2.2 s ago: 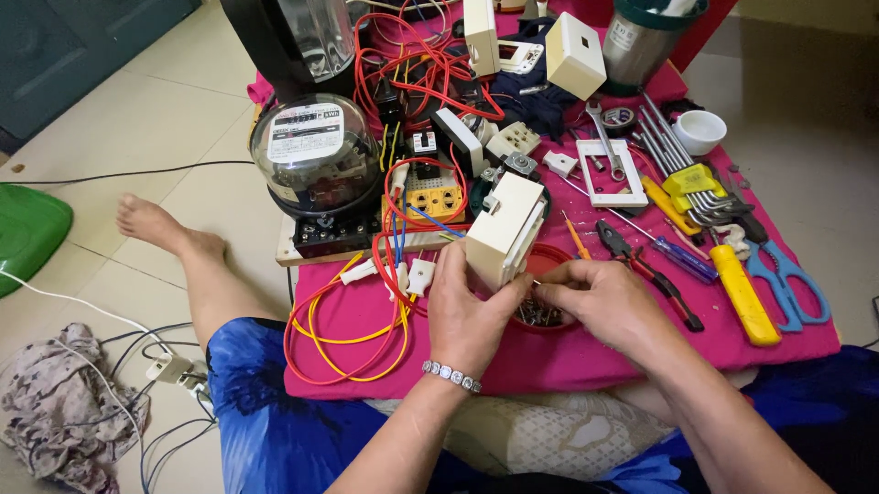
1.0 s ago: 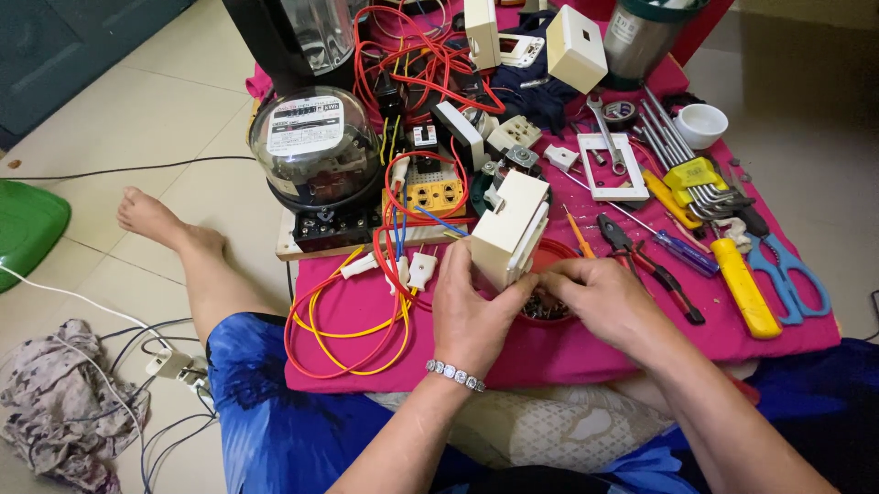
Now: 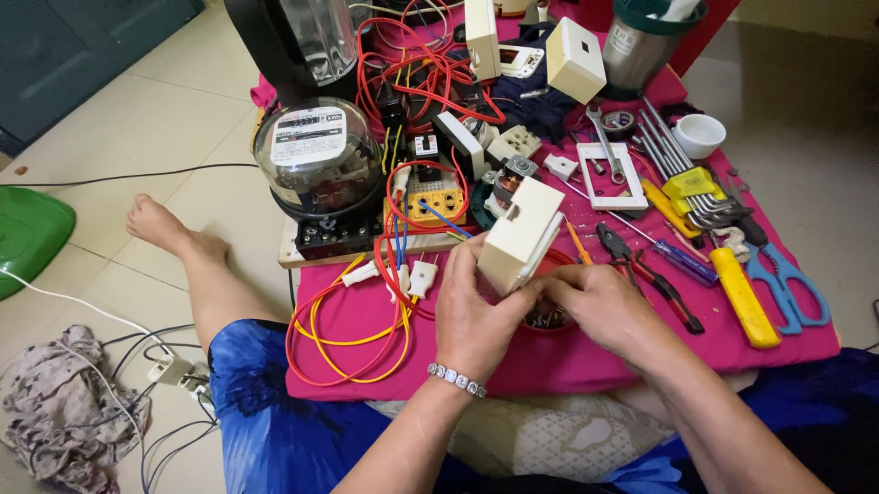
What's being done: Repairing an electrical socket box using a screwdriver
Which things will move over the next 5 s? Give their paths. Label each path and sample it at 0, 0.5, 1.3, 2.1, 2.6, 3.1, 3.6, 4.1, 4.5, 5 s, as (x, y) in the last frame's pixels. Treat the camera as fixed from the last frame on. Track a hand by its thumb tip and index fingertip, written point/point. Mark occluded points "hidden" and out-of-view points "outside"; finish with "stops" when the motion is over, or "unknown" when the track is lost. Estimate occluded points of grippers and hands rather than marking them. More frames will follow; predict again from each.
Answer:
red-handled screwdriver: hidden hidden (679, 351) (649, 381) (624, 372) (622, 371) stops

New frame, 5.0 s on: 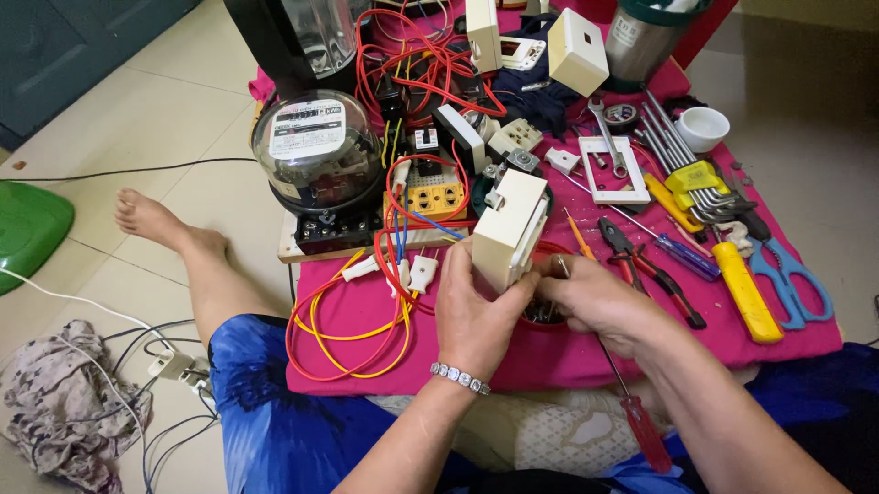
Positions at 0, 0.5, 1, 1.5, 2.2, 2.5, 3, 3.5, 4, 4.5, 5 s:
right hand: (530, 284)/(523, 287) (535, 277)/(536, 288) (537, 272)/(533, 286) (539, 275)/(532, 283) (537, 275)/(543, 288) stops

